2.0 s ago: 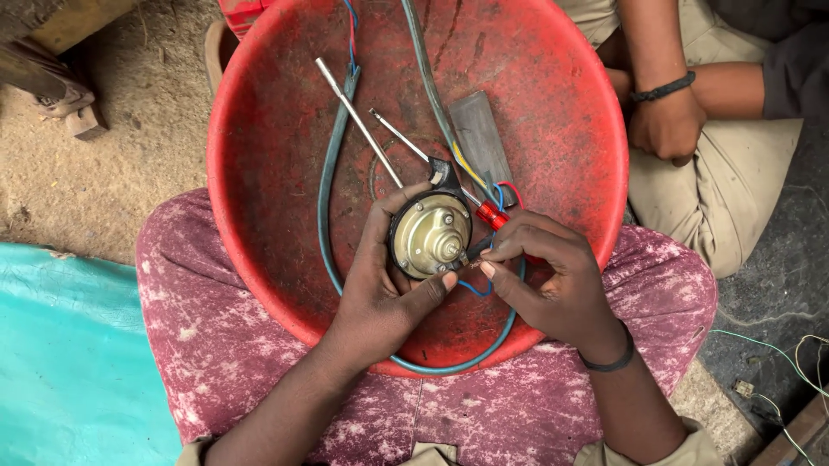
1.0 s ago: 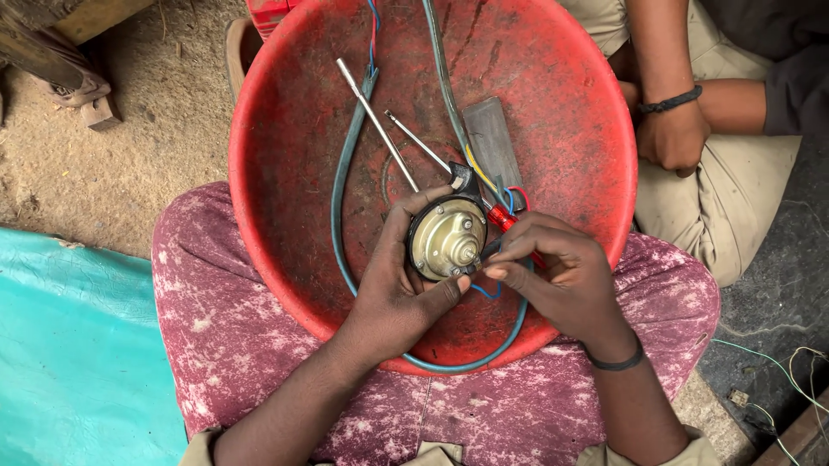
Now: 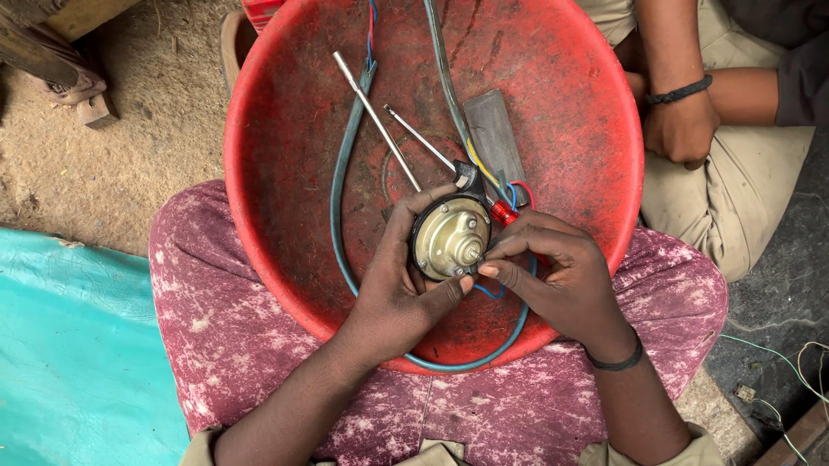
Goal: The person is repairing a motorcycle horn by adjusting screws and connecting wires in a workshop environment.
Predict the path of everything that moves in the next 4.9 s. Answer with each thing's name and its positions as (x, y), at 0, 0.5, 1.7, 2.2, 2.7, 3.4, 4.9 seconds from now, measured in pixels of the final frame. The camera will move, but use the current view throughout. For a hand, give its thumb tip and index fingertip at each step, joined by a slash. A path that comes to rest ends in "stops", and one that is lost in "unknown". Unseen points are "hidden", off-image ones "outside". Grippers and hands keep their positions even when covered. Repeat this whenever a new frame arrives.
round brass and black motorcycle horn: (451, 237) (452, 237) (452, 237) (454, 237) (413, 219) (411, 217) (397, 210)
red-handled screwdriver: (487, 198) (487, 198) (487, 198) (487, 198) (487, 198) (504, 196) (560, 294)
left hand: (471, 279)/(453, 189) (473, 280)/(453, 189) (472, 280)/(454, 189) (473, 281)/(455, 190) (442, 256)/(412, 176) (431, 258)/(410, 172) (414, 246)/(405, 167)
right hand: (484, 270)/(490, 261) (485, 272)/(491, 266) (486, 271)/(492, 265) (484, 272)/(491, 265) (576, 219)/(571, 200) (522, 239)/(525, 200) (597, 327)/(603, 298)

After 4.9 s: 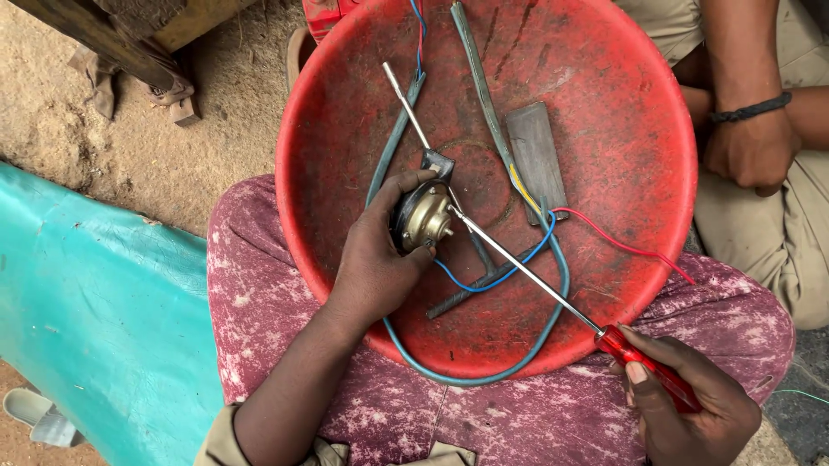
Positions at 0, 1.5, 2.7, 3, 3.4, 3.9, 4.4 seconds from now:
round brass and black motorcycle horn: (422, 215) (427, 216) (434, 210) (434, 209) (443, 216) stops
red-handled screwdriver: (583, 318) (587, 352) (498, 210) stops
grey cable with red and blue wires: (551, 219) (551, 219) (551, 219) (537, 222) stops
left hand: (435, 251)/(432, 174) (424, 256)/(439, 177) (451, 258)/(439, 163) (452, 256)/(439, 162) (456, 263)/(448, 170) stops
right hand: (626, 361)/(636, 331) (649, 392)/(636, 366) (602, 256)/(595, 243) (480, 266)/(474, 260) (475, 261)/(483, 267) stops

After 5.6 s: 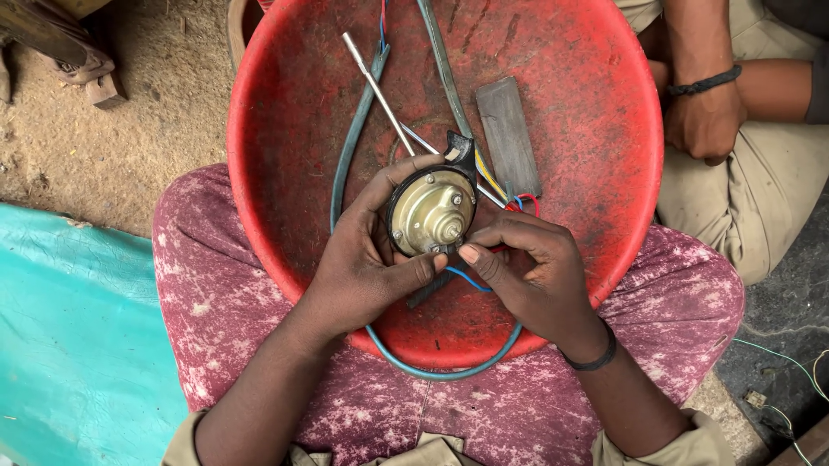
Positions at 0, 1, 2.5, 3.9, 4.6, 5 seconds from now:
round brass and black motorcycle horn: (431, 211) (430, 212) (404, 203) (384, 199) stops
red-handled screwdriver: (491, 197) (491, 197) (525, 209) (592, 230) stops
grey cable with red and blue wires: (521, 203) (517, 202) (555, 233) stops
left hand: (449, 262)/(434, 159) (449, 260)/(436, 159) (427, 248)/(409, 158) (404, 236)/(385, 155) stops
right hand: (464, 252)/(467, 253) (464, 253)/(469, 253) (554, 241)/(547, 216) (620, 256)/(649, 229) stops

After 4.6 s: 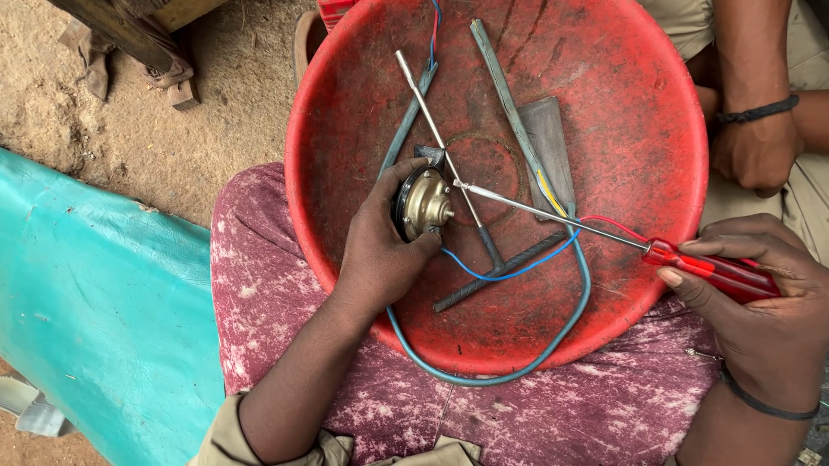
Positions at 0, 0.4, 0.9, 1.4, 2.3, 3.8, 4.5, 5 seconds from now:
red-handled screwdriver: (627, 242) (622, 244) (626, 243) (623, 244) (624, 248) (624, 247) (621, 242) (610, 245)
right hand: (658, 274)/(689, 250) (653, 274)/(684, 251) (659, 274)/(688, 250) (654, 278)/(685, 253) (656, 278)/(687, 255) (658, 277)/(687, 254) (655, 269)/(678, 244) (645, 270)/(667, 247)

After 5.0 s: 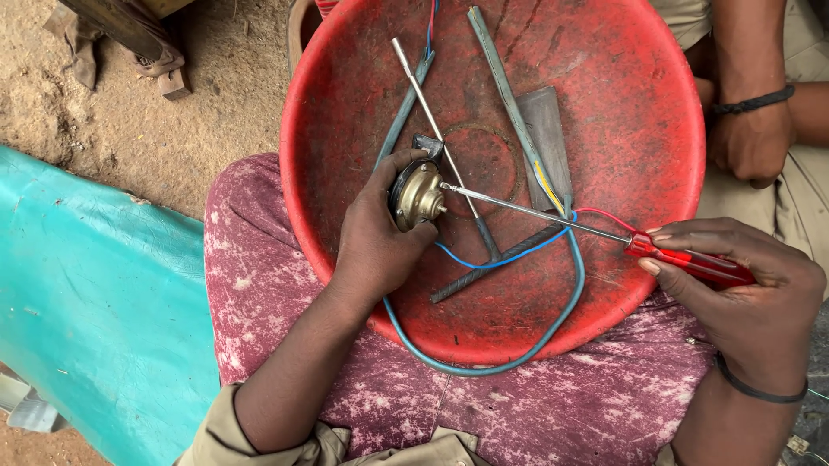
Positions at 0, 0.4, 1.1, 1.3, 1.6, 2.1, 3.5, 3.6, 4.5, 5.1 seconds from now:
round brass and black motorcycle horn: (416, 194) (417, 194) (407, 182) (407, 185) (412, 188) (405, 176) (461, 200) (460, 200) (462, 205) (461, 206)
red-handled screwdriver: (611, 237) (611, 246) (591, 249) (588, 256) (597, 254) (603, 236) (530, 245) stops
left hand: (430, 230)/(422, 154) (428, 233)/(422, 151) (431, 219)/(410, 142) (429, 221)/(412, 140) (423, 225)/(420, 144) (426, 212)/(407, 132) (475, 252)/(463, 147) (475, 252)/(462, 146) (473, 257)/(465, 153) (472, 258)/(465, 154)
right hand: (646, 262)/(669, 239) (637, 274)/(658, 245) (692, 278)/(675, 264) (633, 290)/(649, 271) (633, 286)/(665, 269) (724, 254)/(676, 258) (503, 252)/(513, 254) (502, 251)/(512, 254) (498, 251)/(499, 248) (499, 255)/(496, 250)

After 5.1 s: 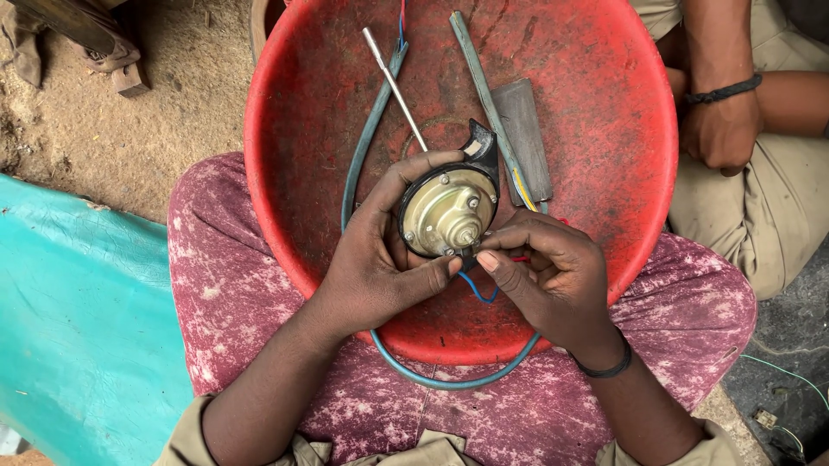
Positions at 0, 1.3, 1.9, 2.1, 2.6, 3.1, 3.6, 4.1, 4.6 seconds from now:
right hand: (485, 257)/(482, 252) (486, 257)/(484, 257) (485, 260)/(483, 259) (485, 260)/(484, 262) (485, 264)/(490, 268) (495, 263)/(493, 267) (491, 254)/(489, 262) stops

